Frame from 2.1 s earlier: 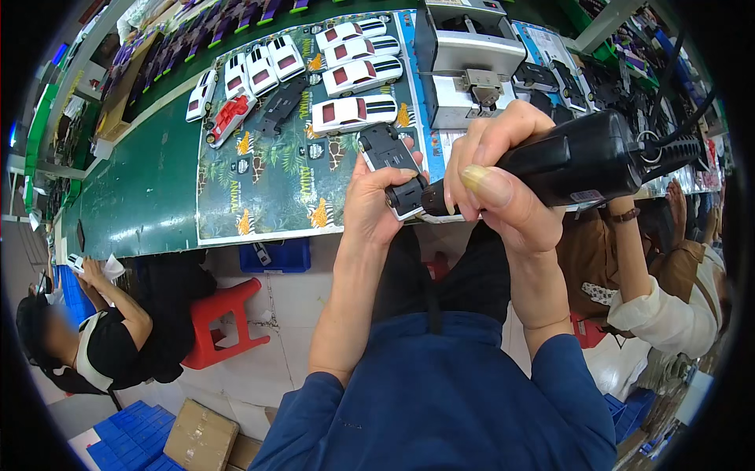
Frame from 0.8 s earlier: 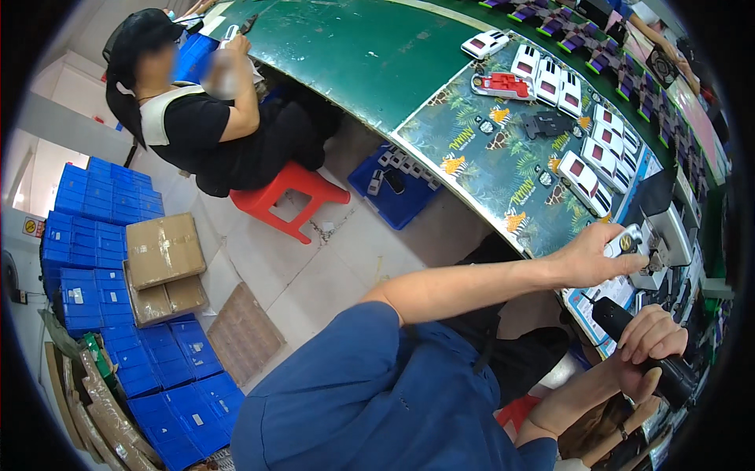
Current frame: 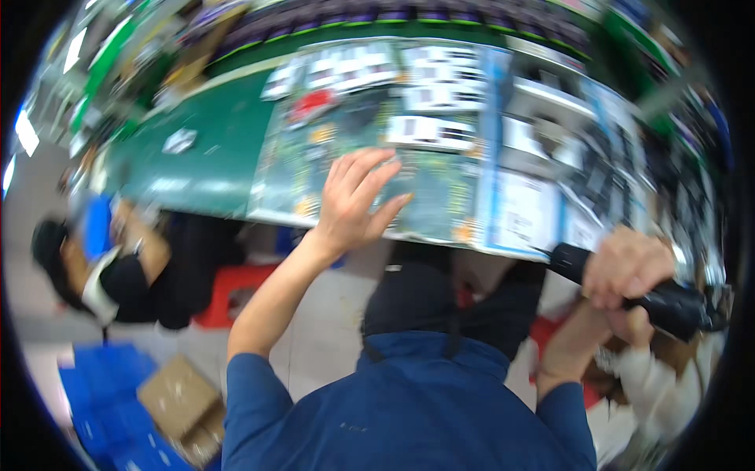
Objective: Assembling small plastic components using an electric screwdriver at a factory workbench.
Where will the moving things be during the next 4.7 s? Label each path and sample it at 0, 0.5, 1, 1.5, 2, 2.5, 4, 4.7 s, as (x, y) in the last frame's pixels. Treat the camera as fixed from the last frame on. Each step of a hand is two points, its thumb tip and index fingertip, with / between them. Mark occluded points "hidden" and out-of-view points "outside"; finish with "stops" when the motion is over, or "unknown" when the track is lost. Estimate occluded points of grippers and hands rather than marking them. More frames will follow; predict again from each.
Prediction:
black electric screwdriver: (631, 288) (681, 356) (684, 358) (695, 294) (637, 132) (619, 121) (578, 168) (621, 131)
white toy car with black underside: hidden (563, 177) (565, 171) (597, 199) (472, 197) (482, 201) (475, 205) (464, 198)
left hand: (405, 199)/(399, 169) (582, 155)/(579, 137) (575, 177)/(563, 129) (572, 193)/(592, 176) (480, 197)/(479, 177) (489, 207)/(491, 184) (487, 204)/(486, 189) (468, 211)/(466, 170)
right hand: (627, 326)/(634, 291) (653, 401)/(670, 360) (651, 394)/(671, 355) (705, 303)/(700, 278) (605, 94)/(610, 102) (580, 92)/(582, 98) (499, 148)/(519, 149) (588, 97)/(593, 104)

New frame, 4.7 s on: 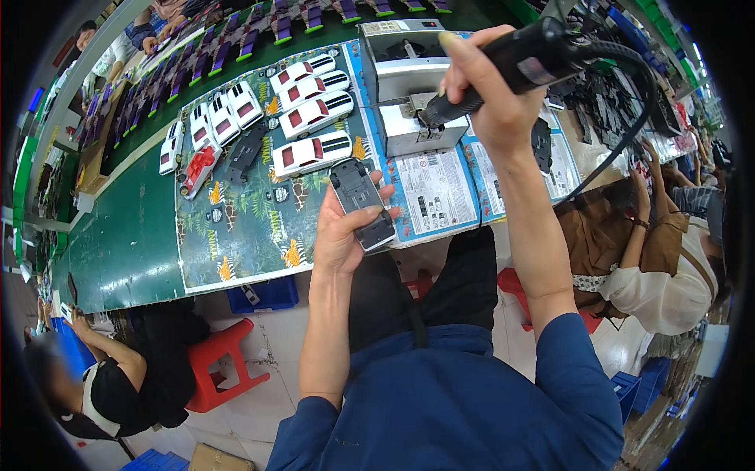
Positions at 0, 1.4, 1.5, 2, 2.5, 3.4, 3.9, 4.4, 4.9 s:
black electric screwdriver: (501, 71) (453, 165) (455, 165) (483, 207) (568, 182) (665, 240) (541, 84) (473, 52) (467, 120)
white toy car with black underside: (362, 204) (350, 194) (350, 195) (323, 195) (146, 237) (146, 237) hidden hidden hidden
white toy car with black underside: hidden hidden hidden hidden hidden (513, 139) (371, 207) (370, 204) (382, 211)
left hand: (376, 212)/(362, 171) (363, 181)/(364, 163) (365, 179)/(366, 162) (386, 200)/(364, 177) (228, 227)/(202, 204) (518, 143)/(497, 128) (374, 193)/(371, 182) (369, 184)/(376, 178) (389, 192)/(389, 178)
right hand: (449, 50)/(459, 55) (374, 207)/(401, 183) (378, 203)/(401, 182) (479, 224)/(464, 197) (580, 195)/(561, 168) (664, 267)/(661, 227) (489, 57)/(489, 65) (419, 45)/(432, 62) (411, 105)/(417, 113)

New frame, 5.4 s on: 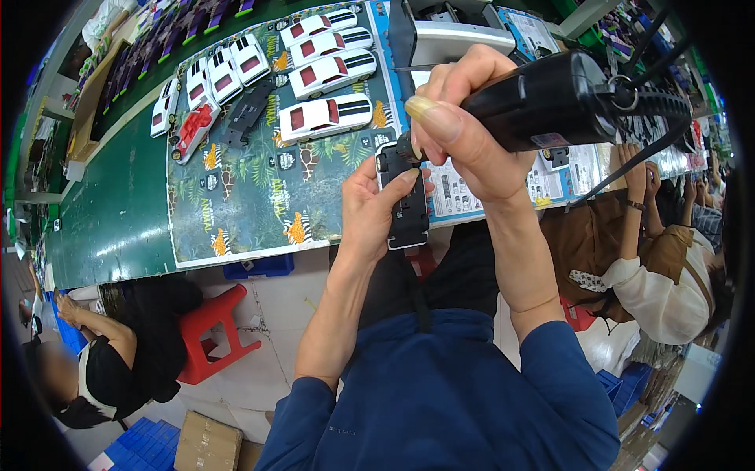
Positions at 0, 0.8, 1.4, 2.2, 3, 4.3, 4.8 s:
black electric screwdriver: (519, 108) (612, 93) (535, 45) (531, 160) (525, 181) (661, 258) (688, 281)
white toy car with black underside: (402, 194) (405, 207) (400, 194) (380, 199) (364, 209) (74, 293) (74, 293)
white toy car with black underside: hidden hidden hidden hidden hidden (558, 137) (541, 141)
left hand: (414, 175)/(412, 159) (385, 173)/(385, 148) (377, 183)/(368, 142) (382, 178)/(374, 139) (380, 173)/(381, 145) (505, 167)/(508, 134) (544, 148)/(508, 103)
right hand: (417, 116)/(449, 111) (589, 55)/(571, 53) (480, 21)/(484, 42) (440, 176)/(453, 162) (438, 210)/(452, 186) (671, 289)/(662, 249) (673, 318)/(677, 277)

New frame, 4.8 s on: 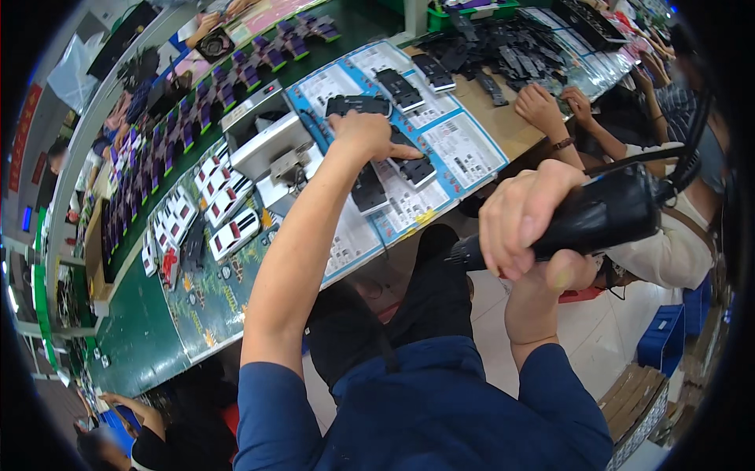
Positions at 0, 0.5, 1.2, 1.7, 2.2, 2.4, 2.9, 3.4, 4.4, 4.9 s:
black electric screwdriver: (566, 221) (532, 226) (268, 130) (262, 184) (270, 205) (239, 230) (261, 228) (295, 149) (244, 168) (258, 252)
white toy car with black underside: (409, 159) (363, 157) (263, 272) (264, 274) (275, 275) (290, 289) (293, 293) (257, 276) (247, 277) (242, 282)
left hand: (419, 162)/(374, 141) (369, 147)/(353, 124) (278, 251)/(283, 241) (292, 250)/(293, 239) (297, 255)/(294, 239) (284, 258)/(280, 241) (289, 259)/(287, 242) (301, 271)/(282, 237) (296, 261)/(280, 235) (294, 257)/(282, 233)
right hand: (552, 291)/(538, 228) (496, 267)/(497, 225) (228, 147)/(241, 146) (233, 167)/(245, 163) (221, 247)/(235, 235) (204, 270)/(228, 247) (211, 264)/(244, 253) (257, 152)/(267, 142) (213, 177)/(234, 182) (235, 273)/(249, 263)

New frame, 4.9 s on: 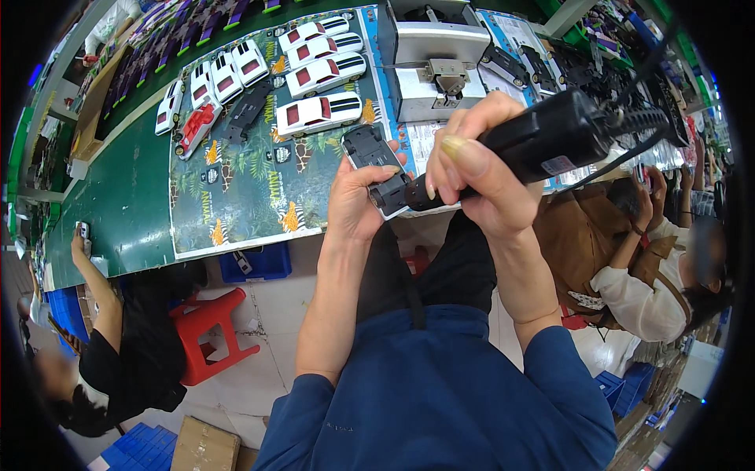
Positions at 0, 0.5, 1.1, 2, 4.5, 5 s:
black electric screwdriver: (519, 146) (515, 153) (561, 201) (639, 207) hidden hidden
white toy car with black underside: (379, 170) (380, 170) (386, 167) (96, 227) stops
white toy car with black underside: (499, 125) (499, 125) (499, 125) (499, 125) (248, 429) (275, 350)
left hand: (390, 170)/(378, 137) (382, 161)/(385, 140) (398, 170)/(389, 116) (492, 147)/(482, 122) (238, 425)/(243, 426) (267, 338)/(273, 341)
right hand: (452, 152)/(462, 150) (412, 190)/(443, 169) (525, 246)/(532, 203) (681, 235)/(666, 203) unknown

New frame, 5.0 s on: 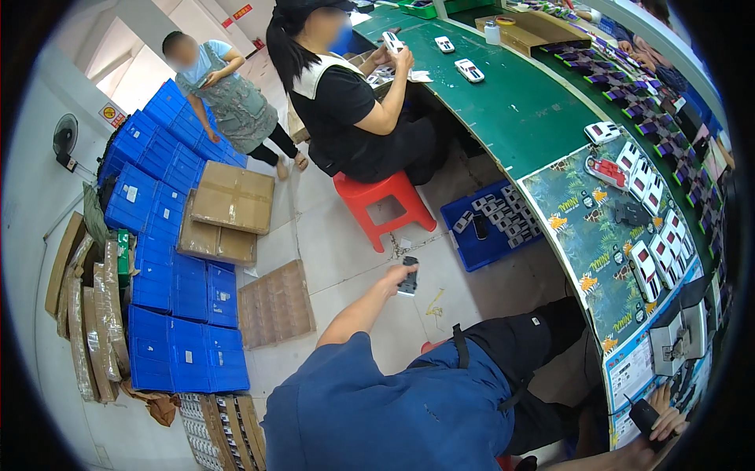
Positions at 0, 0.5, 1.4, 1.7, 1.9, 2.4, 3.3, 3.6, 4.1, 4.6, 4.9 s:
black electric screwdriver: hidden (651, 407) (649, 433) (653, 416) (648, 420) (653, 435) hidden hidden hidden hidden (685, 386)
white toy car with black underside: (408, 277) (290, 275) (488, 288) (451, 331) (466, 318) (504, 285) (635, 335) (625, 334) (504, 257) (612, 330) (623, 342)
left hand: (417, 266)/(414, 272) (291, 261)/(289, 266) (499, 286)/(494, 289) (459, 330)/(452, 333) (477, 316)/(469, 318) (513, 280)/(512, 282) (641, 329)/(642, 329) (634, 332)/(633, 330) (512, 249)/(510, 252) (616, 330)/(622, 322) (629, 344)/(634, 337)

